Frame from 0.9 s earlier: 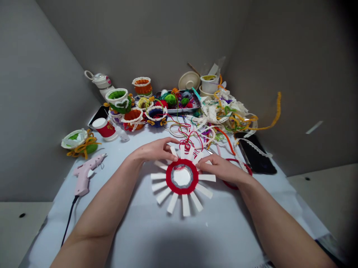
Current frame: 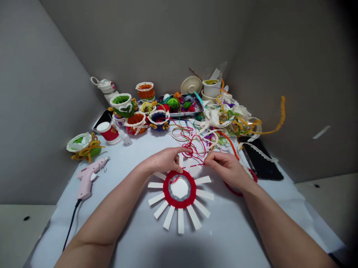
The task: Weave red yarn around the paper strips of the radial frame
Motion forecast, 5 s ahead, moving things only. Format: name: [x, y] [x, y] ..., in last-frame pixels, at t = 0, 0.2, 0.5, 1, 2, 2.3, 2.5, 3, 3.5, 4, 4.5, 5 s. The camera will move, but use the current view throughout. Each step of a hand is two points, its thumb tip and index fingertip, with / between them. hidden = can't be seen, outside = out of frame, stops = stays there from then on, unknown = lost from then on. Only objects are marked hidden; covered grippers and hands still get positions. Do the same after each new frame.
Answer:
white paper radial frame with red woven ring: [180, 189] [179, 190] [180, 175] [185, 173] [184, 187] [182, 187] [181, 188] [181, 173] [185, 185] [182, 188] [179, 184] [182, 172]
left hand: [182, 173]/[191, 152] [181, 173]/[190, 153] [178, 161]/[182, 145] [182, 157]/[182, 147] [183, 171]/[187, 150] [184, 170]/[190, 156] [181, 170]/[188, 155] [179, 157]/[179, 148] [182, 169]/[186, 151] [184, 171]/[192, 156] [179, 166]/[185, 153] [180, 157]/[178, 145]
right hand: [204, 160]/[207, 168] [204, 161]/[206, 169] [203, 156]/[205, 166] [198, 162]/[204, 173] [198, 169]/[209, 176] [199, 167]/[207, 174] [204, 159]/[208, 168] [202, 158]/[207, 171] [199, 168]/[215, 174] [200, 167]/[210, 177] [205, 158]/[210, 168] [201, 157]/[208, 172]

